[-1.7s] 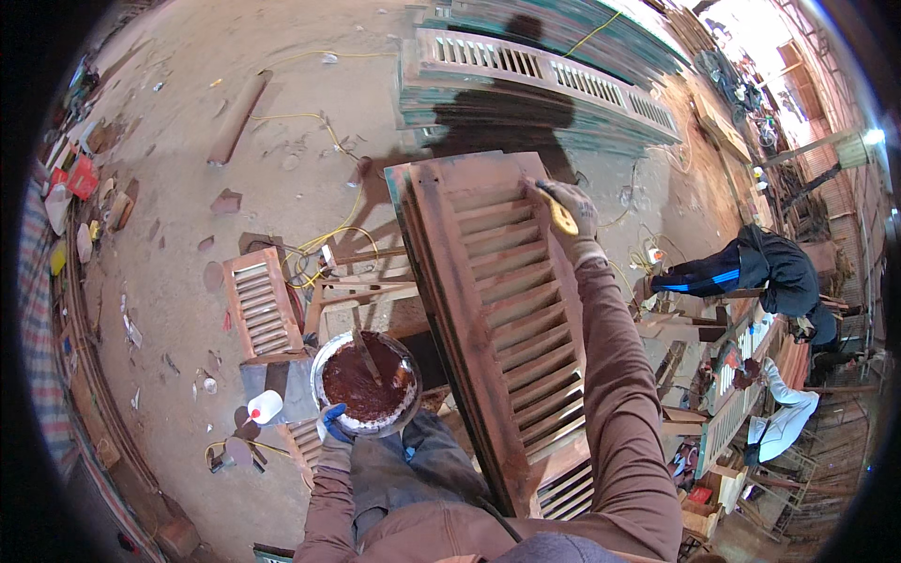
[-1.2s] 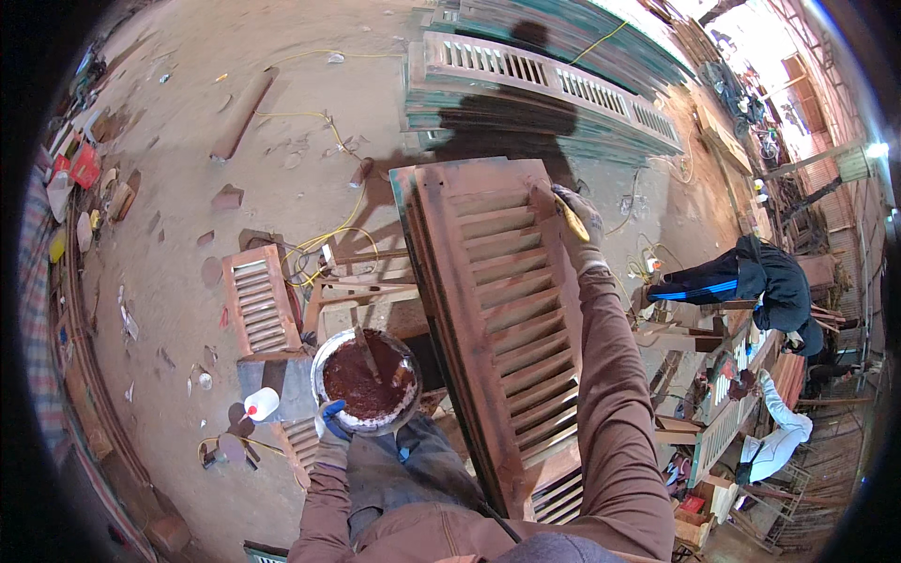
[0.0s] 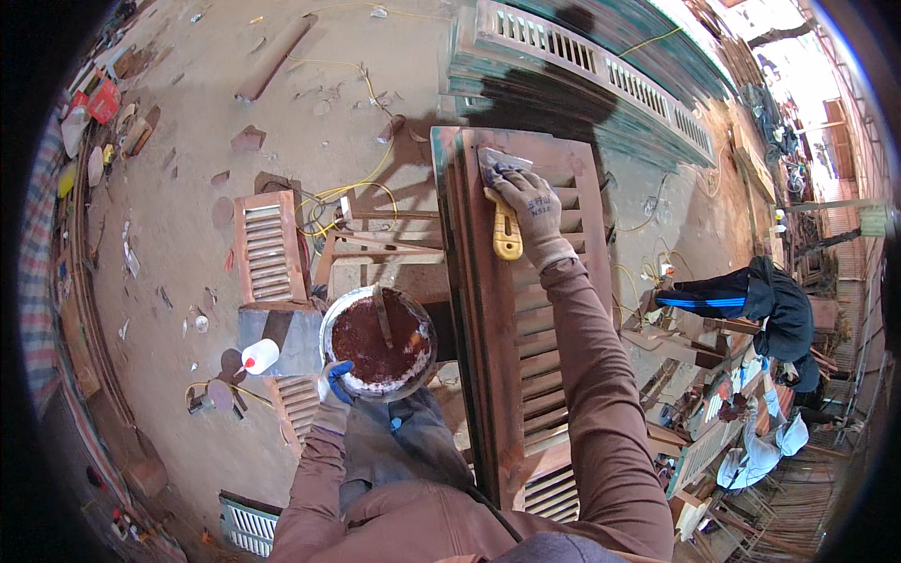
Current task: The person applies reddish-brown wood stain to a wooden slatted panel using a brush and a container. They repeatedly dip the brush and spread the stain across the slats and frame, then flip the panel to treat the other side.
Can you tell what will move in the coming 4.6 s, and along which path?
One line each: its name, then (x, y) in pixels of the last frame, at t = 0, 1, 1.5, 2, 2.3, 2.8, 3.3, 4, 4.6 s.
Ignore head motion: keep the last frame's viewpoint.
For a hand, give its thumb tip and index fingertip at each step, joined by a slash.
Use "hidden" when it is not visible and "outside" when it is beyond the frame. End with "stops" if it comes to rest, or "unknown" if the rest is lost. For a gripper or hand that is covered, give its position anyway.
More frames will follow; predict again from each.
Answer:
metal bowl of reddish-brown paste with stir stick: (377, 343) (387, 341) (388, 340) (387, 339) (390, 337) stops
putty knife with yellow handle: (504, 203) (527, 161) (531, 175) (459, 361) (441, 375) (496, 286) (501, 205) (512, 208) (518, 208)
left hand: (341, 366)/(346, 363) (353, 364)/(354, 361) (351, 358)/(350, 361) (352, 360)/(360, 361) (352, 357)/(360, 354) (360, 360)/(362, 348) (353, 353)/(365, 347) stops
right hand: (499, 196)/(497, 176) (526, 169)/(517, 150) (528, 172)/(520, 150) (451, 343)/(437, 327) (440, 372)/(437, 362) (468, 289)/(455, 273) (501, 193)/(492, 172) (513, 195)/(508, 175) (515, 196)/(508, 174)

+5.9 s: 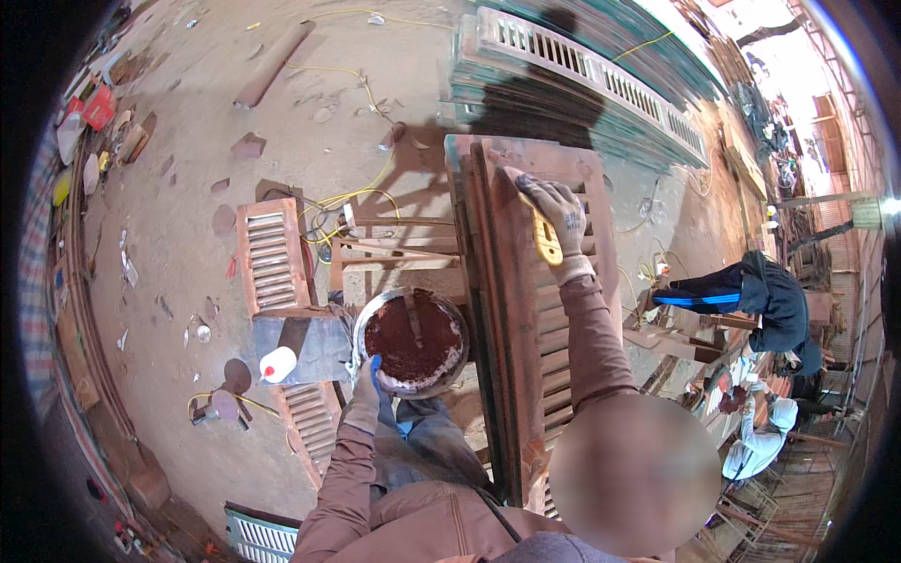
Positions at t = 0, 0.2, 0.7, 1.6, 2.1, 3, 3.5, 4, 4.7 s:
metal bowl of reddish-brown paste with stir stick: (411, 342) (414, 335) (410, 331) (365, 325) (393, 368) (427, 418) stops
putty knife with yellow handle: (536, 215) (530, 203) (557, 377) (573, 549) outside outside outside outside outside
left hand: (368, 357)/(378, 357) (370, 353)/(381, 348) (367, 345)/(377, 341) (325, 332)/(335, 328) (362, 383)/(338, 364) (522, 482)/(542, 481) (501, 473)/(527, 468) (501, 480)/(536, 483) (499, 484)/(537, 482)
right hand: (532, 200)/(525, 181) (530, 194)/(523, 175) (547, 357)/(552, 334) (567, 540)/(582, 533) outside outside outside outside outside

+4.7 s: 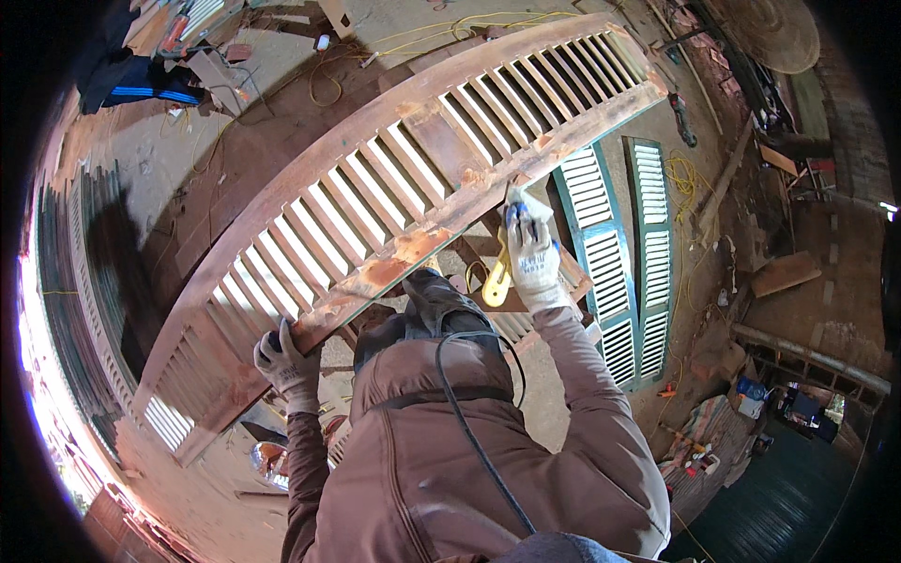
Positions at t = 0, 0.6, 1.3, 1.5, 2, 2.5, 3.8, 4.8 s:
putty knife with yellow handle: (510, 246) (526, 236) (536, 206) (491, 244) (497, 255) (485, 275) (564, 200) (627, 157)
right hand: (516, 240)/(515, 213) (527, 222)/(522, 200) (530, 203)/(530, 183) (493, 232)/(492, 217) (492, 238)/(487, 224) (481, 261)/(472, 239) (571, 185)/(583, 156) (630, 151)/(630, 134)

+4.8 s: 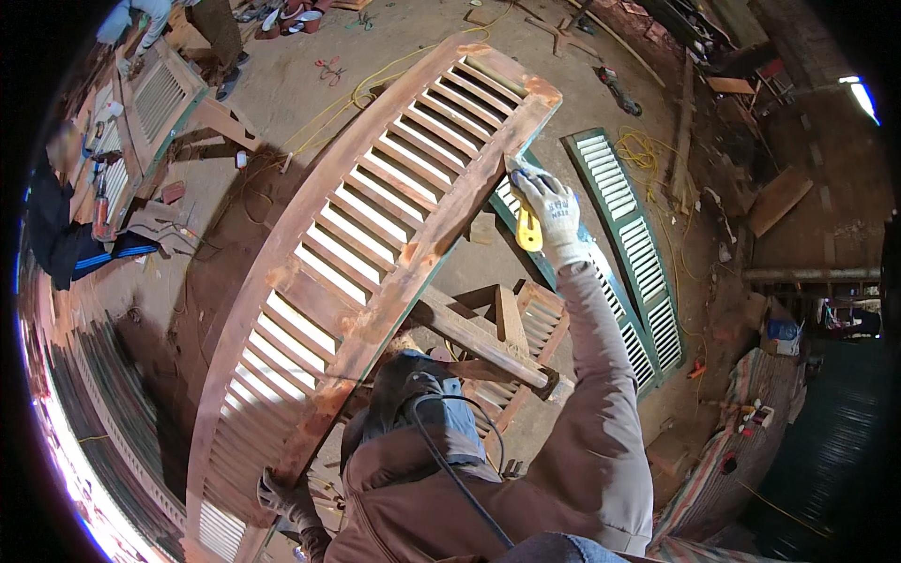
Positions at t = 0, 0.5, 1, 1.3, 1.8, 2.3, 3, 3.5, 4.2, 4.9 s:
metal bowl of reddish-brown paste with stir stick: outside outside outside outside (325, 560) (330, 551) (279, 527) (310, 508) (245, 420) (245, 405)
putty knife with yellow handle: (525, 205) (536, 196) (538, 234) (476, 281) (306, 477) (359, 526) (386, 554) (408, 488) (440, 401) (394, 414)
left hand: (299, 477)/(265, 470) (300, 480)/(264, 473) (299, 472)/(272, 467) (307, 475)/(269, 474) (354, 557)/(354, 543) (360, 543)/(358, 537) (310, 528)/(285, 506) (328, 509)/(297, 475) (260, 458)/(262, 445) (253, 437)/(256, 415)
right hand: (526, 196)/(519, 176) (533, 186)/(528, 165) (526, 231)/(521, 218) (464, 298)/(454, 283) (299, 481)/(282, 463) (352, 525)/(332, 513) (380, 545)/(353, 541) (395, 472)/(389, 464) (423, 397)/(420, 376) (393, 401)/(395, 382)

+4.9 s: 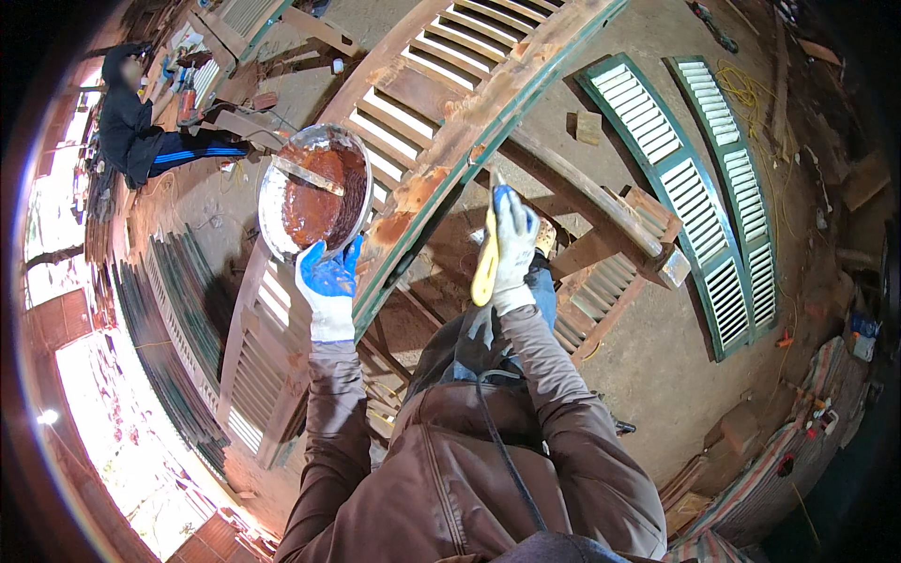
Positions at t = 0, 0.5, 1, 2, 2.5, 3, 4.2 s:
putty knife with yellow handle: (491, 236) (536, 213) (523, 259) (392, 323) (392, 322) (395, 320) (406, 307)
left hand: (314, 245)/(326, 224) (317, 240)/(330, 223) (455, 280)/(471, 271) (347, 307)/(359, 304) (350, 305)/(359, 310) (365, 313)/(366, 310) (387, 304)/(378, 302)
right hand: (493, 223)/(499, 191) (523, 204)/(515, 188) (499, 252)/(511, 219) (469, 206)/(484, 165) (477, 205)/(491, 165) (467, 211)/(492, 163) (480, 184)/(483, 142)

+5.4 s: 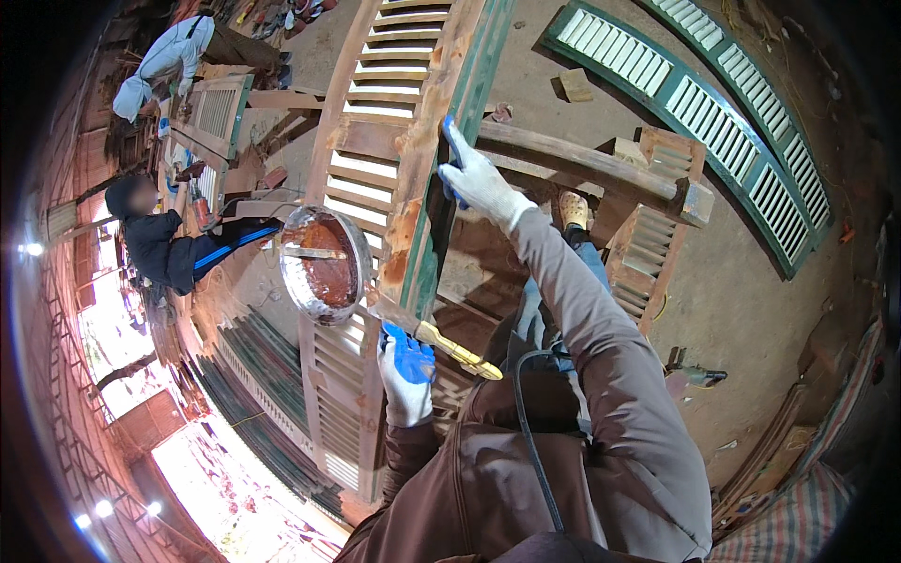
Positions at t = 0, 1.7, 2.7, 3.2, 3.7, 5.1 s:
putty knife with yellow handle: (428, 334) (415, 350) (428, 326) (442, 252) (448, 185) (430, 39)
left hand: (382, 328)/(390, 330) (380, 356)/(394, 350) (387, 323)/(396, 324) (384, 241)/(396, 227) (411, 160)/(403, 161) (398, 9)/(402, 17)
right hand: (447, 171)/(448, 129) (443, 233)/(454, 175) (453, 232)/(452, 182) (481, 216)/(484, 155) (500, 131)/(451, 109) outside

